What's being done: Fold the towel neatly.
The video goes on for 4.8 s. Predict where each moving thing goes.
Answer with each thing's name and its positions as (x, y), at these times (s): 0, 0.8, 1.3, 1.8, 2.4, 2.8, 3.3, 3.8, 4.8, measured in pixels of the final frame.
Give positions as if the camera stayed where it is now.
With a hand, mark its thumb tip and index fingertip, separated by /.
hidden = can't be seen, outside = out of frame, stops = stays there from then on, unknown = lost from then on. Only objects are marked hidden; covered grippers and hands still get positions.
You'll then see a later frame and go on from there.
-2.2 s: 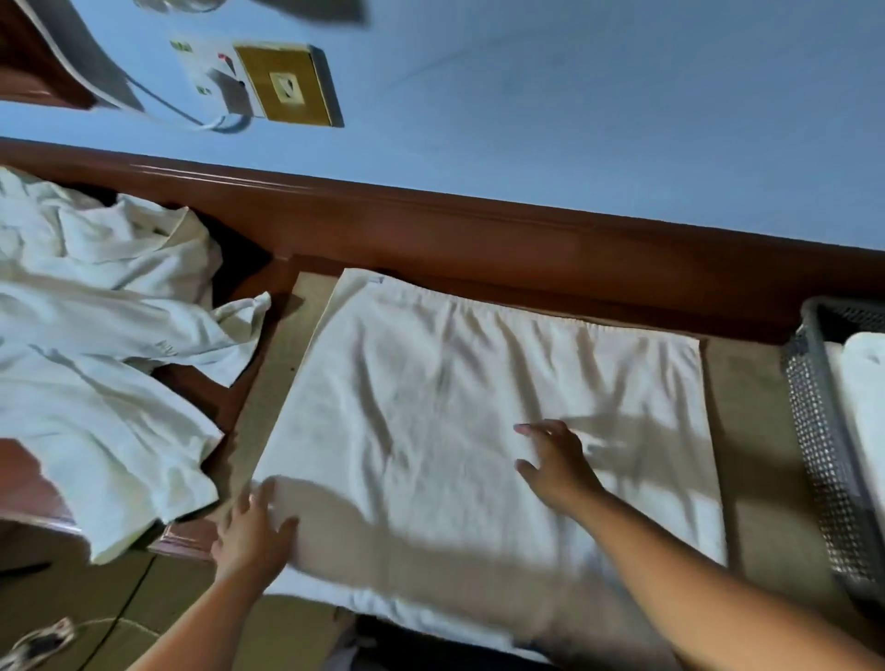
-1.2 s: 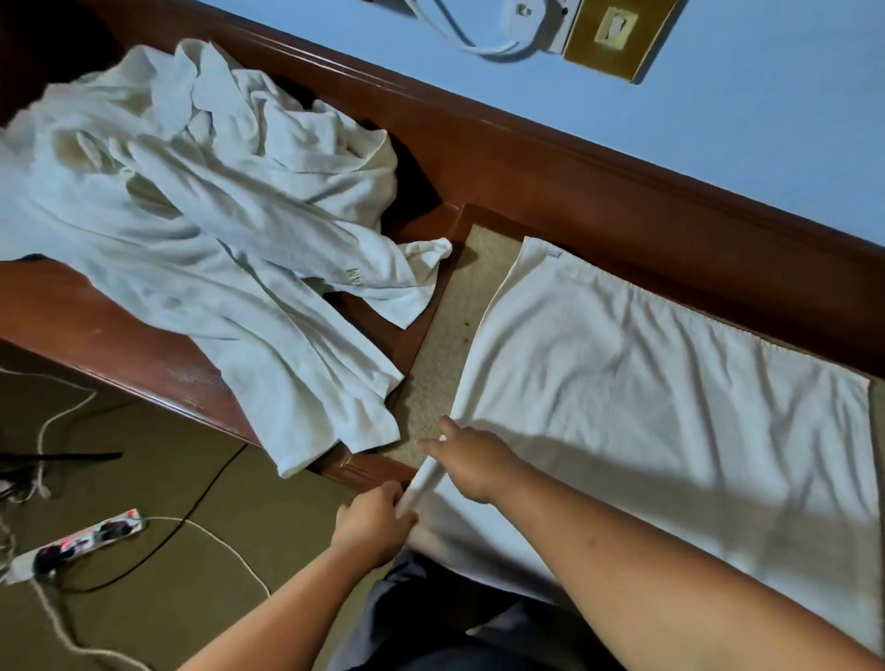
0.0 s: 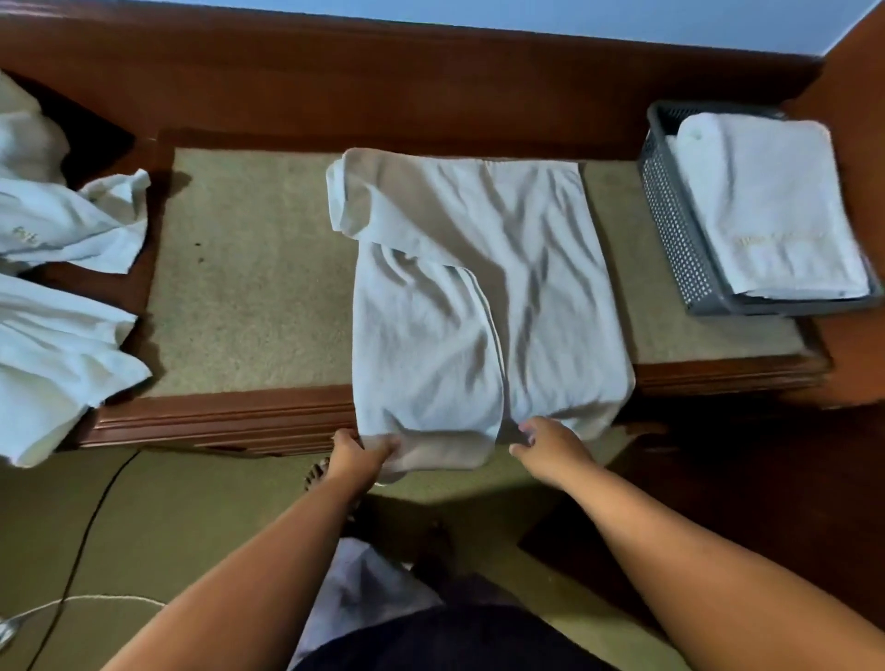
white towel with gold hotel lettering: (484, 304) (485, 328) (489, 338) (490, 340) (491, 307) (485, 287) (481, 268) (473, 256) (484, 268)
left hand: (399, 439)/(366, 442) (377, 523)/(376, 500) (349, 538)/(346, 536) (346, 558)/(336, 555) (343, 493)/(336, 494) (355, 372)/(346, 366) (337, 281)/(338, 274) (378, 167)/(362, 156) (381, 293)/(361, 306)
right hand: (509, 445)/(521, 425) (495, 463)/(494, 469) (497, 477)/(498, 488) (500, 478)/(510, 503) (488, 461)/(494, 449) (465, 352)/(478, 321) (437, 252)/(445, 228) (475, 166)/(479, 178) (463, 311)/(481, 306)

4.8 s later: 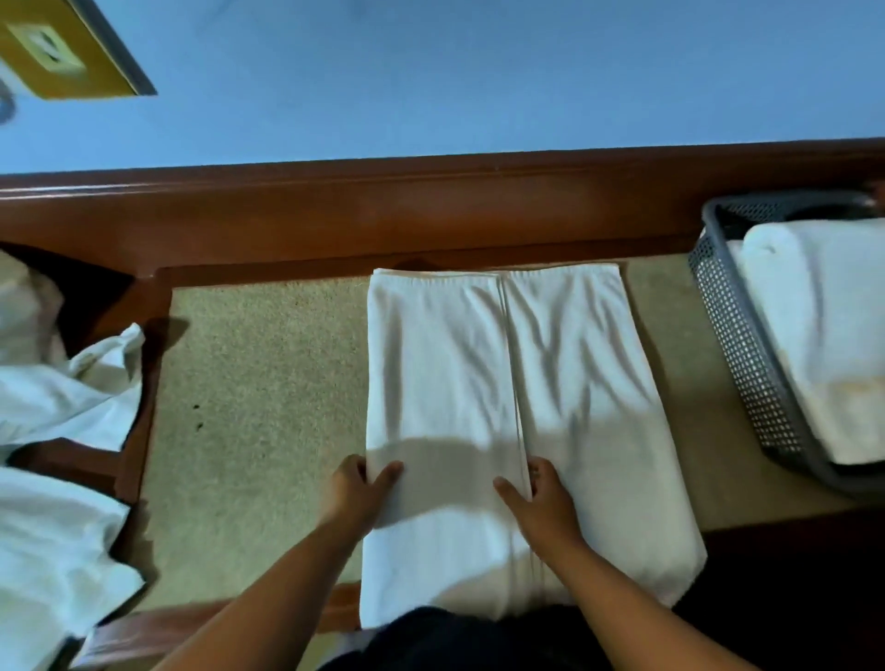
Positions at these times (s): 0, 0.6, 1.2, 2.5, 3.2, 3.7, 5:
white towel with gold hotel lettering: (519, 429) (528, 454) (536, 469) (469, 492) (460, 481) stops
left hand: (399, 463)/(376, 474) (443, 593)/(428, 530) (475, 637)/(483, 568) (441, 615)/(411, 612) outside outside outside
right hand: (495, 485)/(516, 471) (600, 548)/(615, 528) (658, 551)/(675, 552) outside/(444, 647) (542, 637)/(530, 637) outside/(532, 663) outside

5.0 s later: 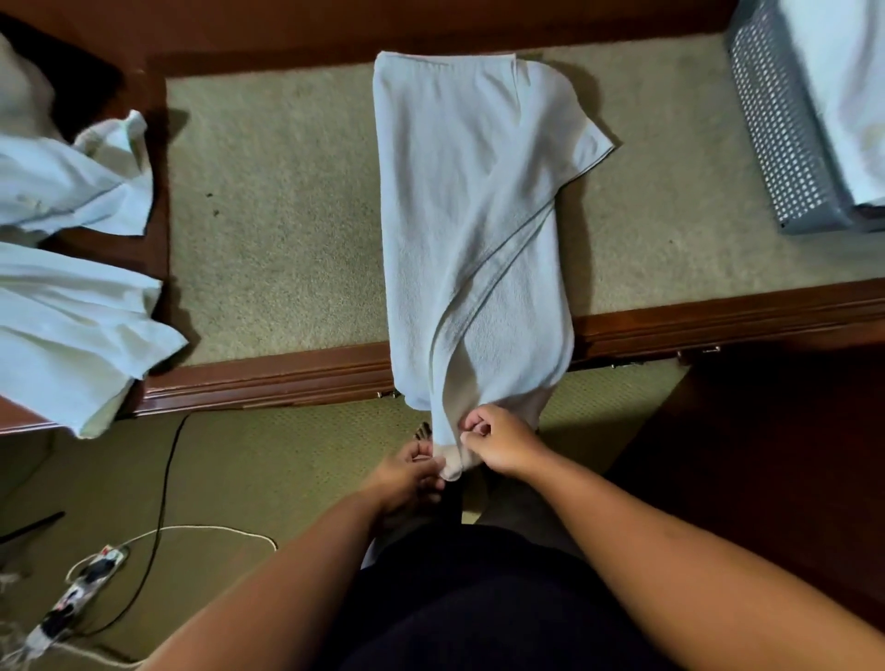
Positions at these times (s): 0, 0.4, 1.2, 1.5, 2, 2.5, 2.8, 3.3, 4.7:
white towel with gold hotel lettering: (477, 242) (474, 251) (472, 231) (471, 228) (472, 207) (477, 194) (467, 199) (469, 211) (468, 228)
left hand: (444, 466)/(441, 463) (443, 487)/(446, 477) (403, 387)/(399, 382) (465, 340)/(431, 294) (474, 287)/(465, 232) (418, 43)/(419, 60) (396, 46)/(387, 82) (436, 242)/(420, 242) (406, 418)/(416, 396)
right hand: (463, 436)/(466, 431) (442, 448)/(460, 439) (487, 373)/(484, 341) (498, 344)/(497, 304) (526, 274)/(532, 251) (490, 111)/(496, 61) (470, 79)/(479, 44) (493, 238)/(493, 195) (506, 380)/(514, 329)

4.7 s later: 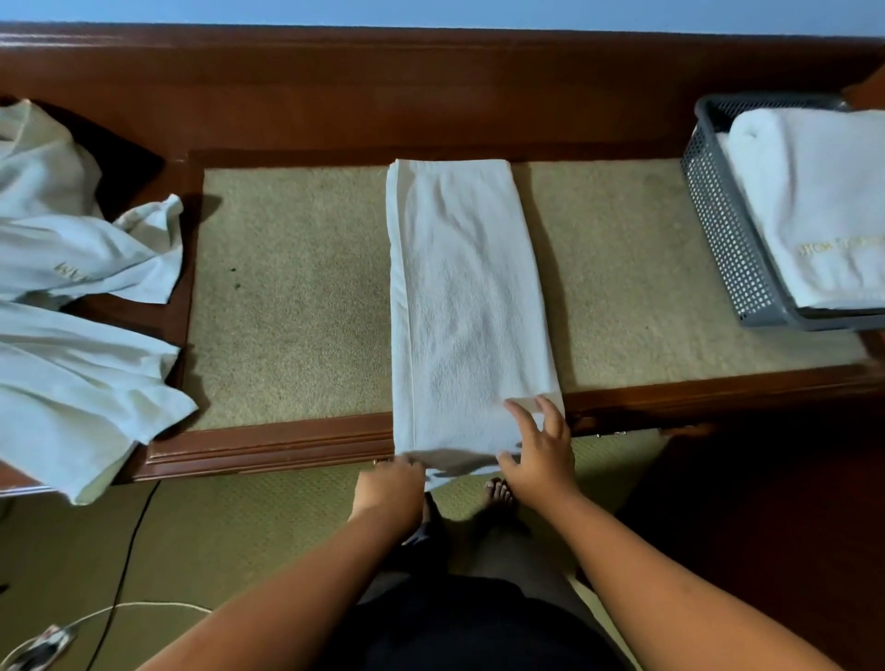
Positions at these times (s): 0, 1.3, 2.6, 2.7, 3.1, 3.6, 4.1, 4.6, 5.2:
white towel with gold hotel lettering: (470, 311) (517, 505) (515, 434) (503, 408) (487, 381) (482, 377) (479, 93) (426, 273) (426, 277)
left hand: (407, 490)/(416, 467) outside/(456, 669) (451, 423)/(445, 409) (438, 358)/(440, 371) (414, 290)/(401, 314) (436, 292)/(400, 308) (395, 125)/(366, 89) (356, 365)/(348, 358) (357, 347)/(344, 346)
right hand: (503, 453)/(511, 404) (601, 642)/(599, 640) (586, 388)/(595, 374) (572, 333)/(575, 346) (530, 279)/(538, 287) (499, 287)/(516, 300) (561, 126)/(585, 85) (504, 359)/(502, 344) (482, 330)/(505, 325)

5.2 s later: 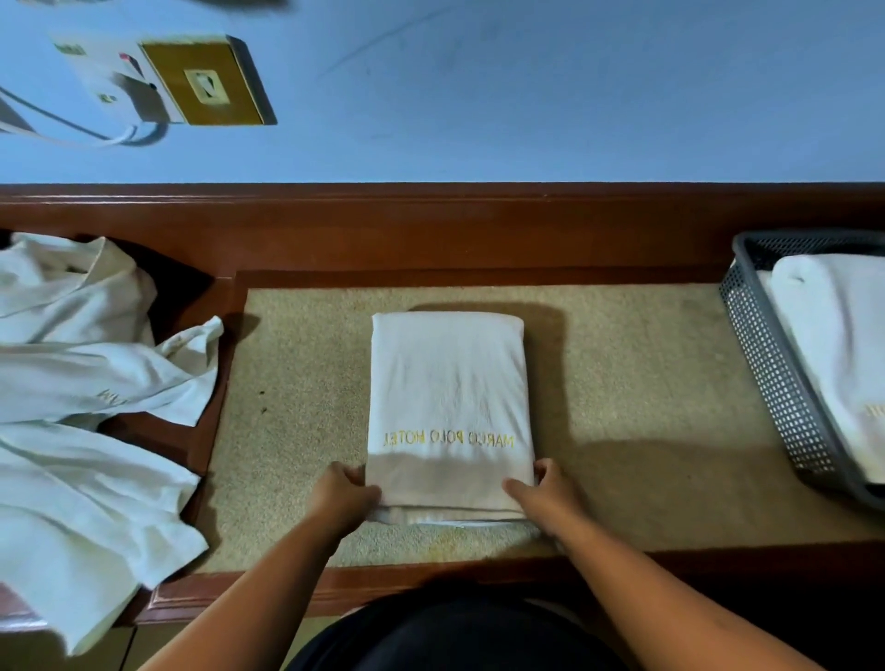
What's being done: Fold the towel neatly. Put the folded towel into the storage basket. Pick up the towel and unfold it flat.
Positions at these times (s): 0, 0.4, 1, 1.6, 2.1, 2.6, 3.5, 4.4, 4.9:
white towel with gold hotel lettering: (449, 415) (499, 423) outside outside outside outside outside hidden hidden
left hand: (374, 490)/(360, 489) (413, 459)/(415, 451) (761, 371)/(729, 344) outside outside (875, 293)/(824, 271) outside (371, 603)/(365, 568) outside/(12, 650)
right hand: (505, 480)/(531, 470) (510, 462)/(507, 449) outside/(847, 366) outside outside outside outside (481, 536)/(463, 514) (79, 590)/(70, 572)

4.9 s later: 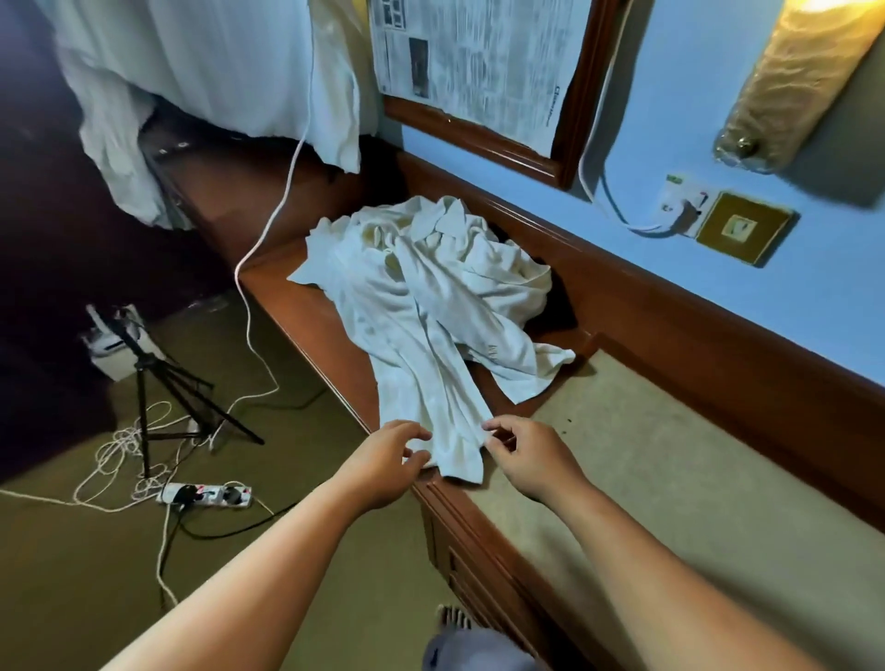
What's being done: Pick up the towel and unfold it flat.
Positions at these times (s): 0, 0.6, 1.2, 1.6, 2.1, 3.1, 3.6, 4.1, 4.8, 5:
white towel: (422, 339) (422, 339) (396, 277) outside outside hidden hidden outside outside outside
left hand: (427, 450)/(431, 435) (394, 323)/(399, 315) (411, 170)/(402, 181) outside outside unknown
right hand: (490, 437)/(482, 424) (449, 316)/(446, 314) (412, 228)/(430, 217) outside unknown

